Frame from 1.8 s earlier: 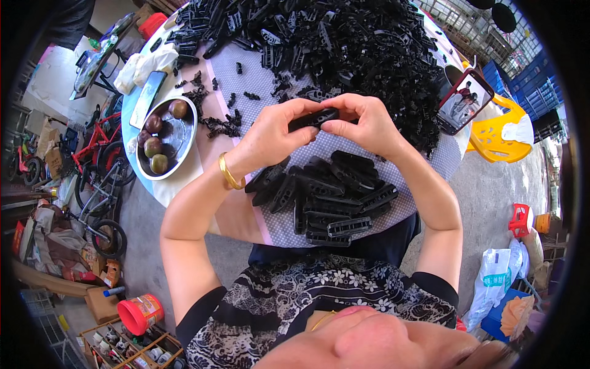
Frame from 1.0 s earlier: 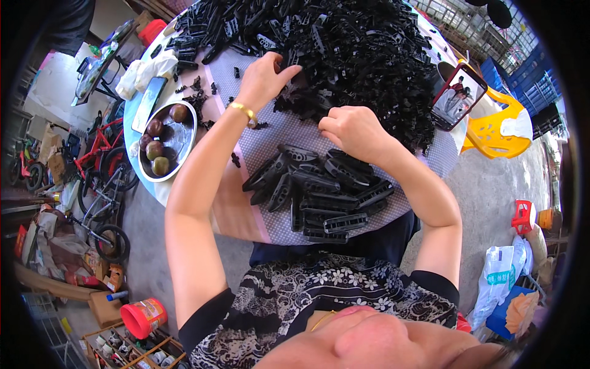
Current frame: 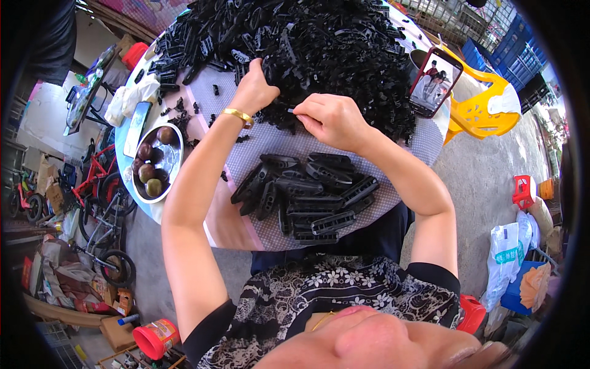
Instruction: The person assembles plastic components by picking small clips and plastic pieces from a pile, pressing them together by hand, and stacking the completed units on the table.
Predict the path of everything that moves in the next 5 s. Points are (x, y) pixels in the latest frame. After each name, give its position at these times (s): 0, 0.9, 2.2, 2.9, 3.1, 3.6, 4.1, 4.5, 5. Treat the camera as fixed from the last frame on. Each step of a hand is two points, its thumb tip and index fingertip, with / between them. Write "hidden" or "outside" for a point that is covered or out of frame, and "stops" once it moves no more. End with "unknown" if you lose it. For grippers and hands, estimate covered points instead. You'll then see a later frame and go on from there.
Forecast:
black oblong plastic shell: (267, 74) (279, 114) (284, 169) stops
black oblong plastic shell: hidden hidden (286, 104) (273, 107) (285, 119) (283, 115) (280, 115) (286, 137) (282, 125)
small black plastic clip: hidden hidden hidden (309, 114) (310, 96) (295, 107) (296, 118) hidden hidden
left hand: (274, 89)/(257, 60) (289, 121)/(293, 106) (286, 111)/(282, 97) (278, 113)/(276, 101) (291, 127)/(286, 111) (293, 120)/(290, 107) (271, 100)/(293, 100) (286, 115)/(297, 129) (288, 135)/(294, 116)
right hand: (304, 118)/(301, 113) (302, 115)/(301, 108) (318, 129)/(317, 125) (316, 115)/(319, 112) (313, 96)/(316, 90) (308, 102)/(304, 98) (304, 115)/(306, 111) (298, 127)/(304, 121) (295, 129)/(292, 109)

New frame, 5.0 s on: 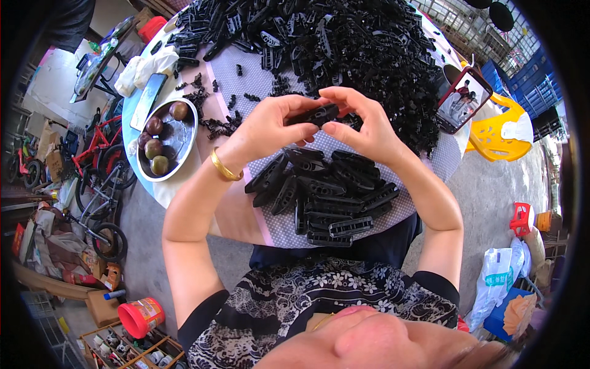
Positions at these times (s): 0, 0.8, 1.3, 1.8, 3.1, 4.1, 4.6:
black oblong plastic shell: (313, 117) (315, 206) stops
black oblong plastic shell: hidden hidden (333, 39) (300, 69) (329, 97) (335, 106) (346, 193)
left hand: (317, 129)/(323, 110) (331, 178)/(341, 151) (338, 51)/(320, 42) (296, 66)/(307, 72) (324, 102)/(328, 88) (329, 117)/(331, 92) (340, 181)/(348, 166)
right hand: (325, 123)/(324, 103) (347, 121)/(354, 109) (355, 110)/(356, 107) (350, 109)/(352, 103) (347, 98)/(345, 87) (354, 87)/(343, 81) (347, 117)/(350, 106)

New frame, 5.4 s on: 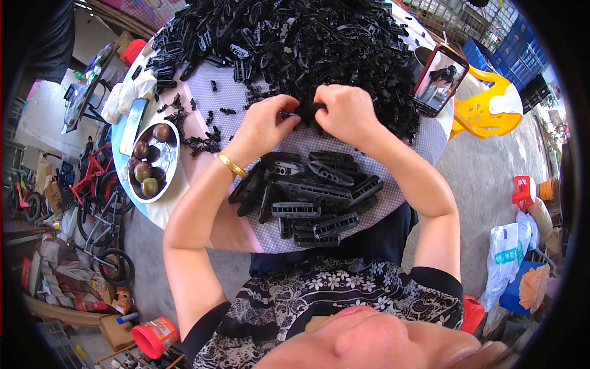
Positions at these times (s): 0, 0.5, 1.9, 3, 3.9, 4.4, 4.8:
black oblong plastic shell: (297, 113) hidden (290, 99) (291, 112) (303, 176) stops
black oblong plastic shell: hidden hidden hidden hidden (300, 73) (276, 84) (283, 102)
small black plastic clip: hidden (323, 79) (302, 94) (301, 110) hidden hidden hidden
small black plastic clip: hidden hidden hidden hidden hidden (307, 89) (297, 101)
left hand: (299, 123)/(297, 108) (304, 126)/(327, 108) (288, 96)/(294, 88) (295, 125)/(299, 103) (307, 82)/(297, 75) (277, 84)/(273, 80) (286, 107)/(279, 83)
right hand: (321, 108)/(322, 102) (329, 86)/(324, 75) (312, 100)/(309, 91) (308, 118)/(301, 98) (305, 130)/(308, 120) (310, 99)/(309, 87) (309, 105)/(309, 94)

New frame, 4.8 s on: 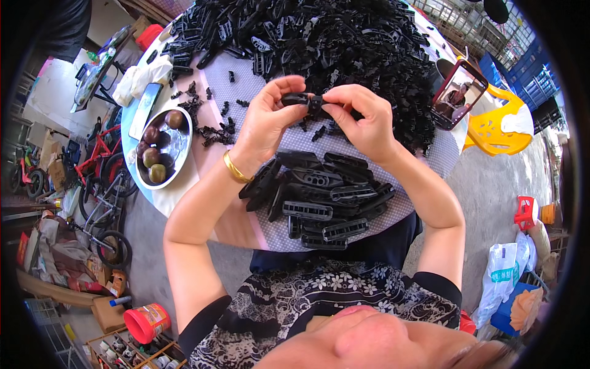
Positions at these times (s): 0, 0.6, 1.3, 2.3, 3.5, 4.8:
stack of assembled black plastic units: (318, 198) (318, 198) (318, 198) (337, 237) hidden hidden
left hand: (306, 106)/(300, 81) (311, 112)/(310, 90) (309, 114)/(309, 88) (325, 266)/(332, 223) (269, 67)/(265, 66) (257, 12)/(275, 15)
right hand: (329, 106)/(330, 96) (330, 108)/(328, 101) (323, 119)/(321, 99) (356, 263)/(341, 226) (369, 270)/(375, 266) outside

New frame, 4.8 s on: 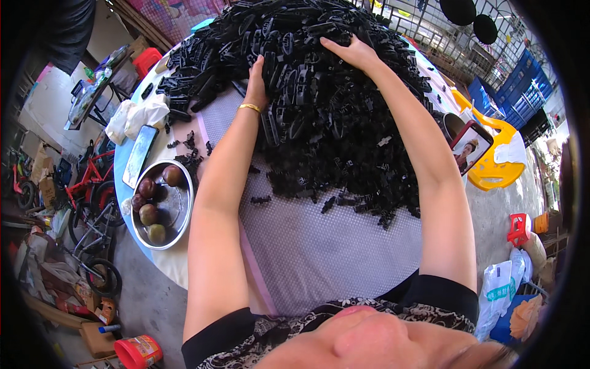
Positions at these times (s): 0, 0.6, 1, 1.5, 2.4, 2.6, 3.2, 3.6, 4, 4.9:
black oblong plastic shell: hidden hidden hidden hidden hidden hidden hidden (294, 145) (313, 172) (313, 187)
left hand: (260, 54)/(277, 57) (254, 61)/(273, 63) (265, 81)/(259, 80) (314, 153)/(291, 106) (323, 245)/(338, 217) (330, 189)/(344, 172) (298, 162)/(291, 142) (292, 160)/(303, 137) (309, 183)/(311, 163) (314, 192)/(314, 174)
right hand: (318, 44)/(353, 35) (273, 60)/(301, 58) (277, 83)/(293, 71) (356, 214)/(367, 160) (337, 136)/(336, 122) (342, 179)/(339, 166) (334, 166)/(336, 154) (341, 146)/(345, 139) (357, 161)/(345, 144) (334, 192)/(333, 187)

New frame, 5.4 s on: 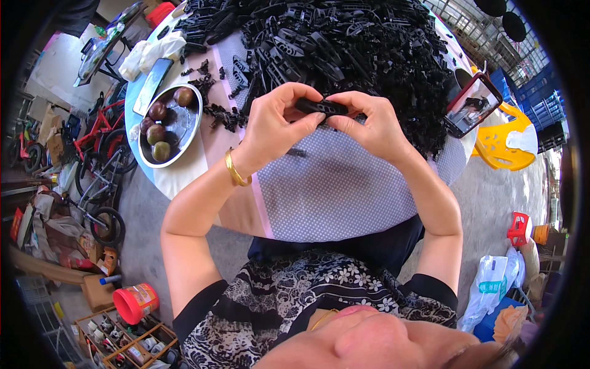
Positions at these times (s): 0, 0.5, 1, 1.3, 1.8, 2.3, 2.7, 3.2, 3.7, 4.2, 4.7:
black oblong plastic shell: (322, 107) (347, 200) (330, 210) stops
black oblong plastic shell: hidden hidden (256, 88) (309, 90) (315, 101) (319, 109) (333, 155) stops
black oblong plastic shell: hidden hidden hidden hidden hidden hidden hidden (279, 68) (303, 97) (311, 108) (320, 113)
small black plastic clip: (296, 152) (296, 152) (307, 119) (328, 94) (326, 101) hidden hidden hidden hidden hidden hidden
small black plastic clip: hidden hidden hidden hidden hidden hidden hidden hidden (348, 104) (344, 92) (329, 109)
left hand: (316, 116)/(315, 97) (341, 207)/(354, 192) (255, 89)/(242, 88) (302, 97)/(299, 76) (313, 108)/(312, 86) (317, 116)/(315, 93) (334, 161)/(339, 137) (268, 74)/(280, 54) (302, 101)/(303, 86) (314, 117)/(316, 104) (322, 122)/(322, 106)
right hand: (330, 124)/(329, 98) (309, 148)/(304, 134) (320, 122)/(316, 113) (335, 104)/(335, 93) (334, 110)/(335, 100) (326, 124)/(325, 109) (340, 115)/(345, 104) (347, 128)/(349, 118) (357, 110)/(358, 105) (356, 99)/(345, 86) (335, 116)/(336, 108)

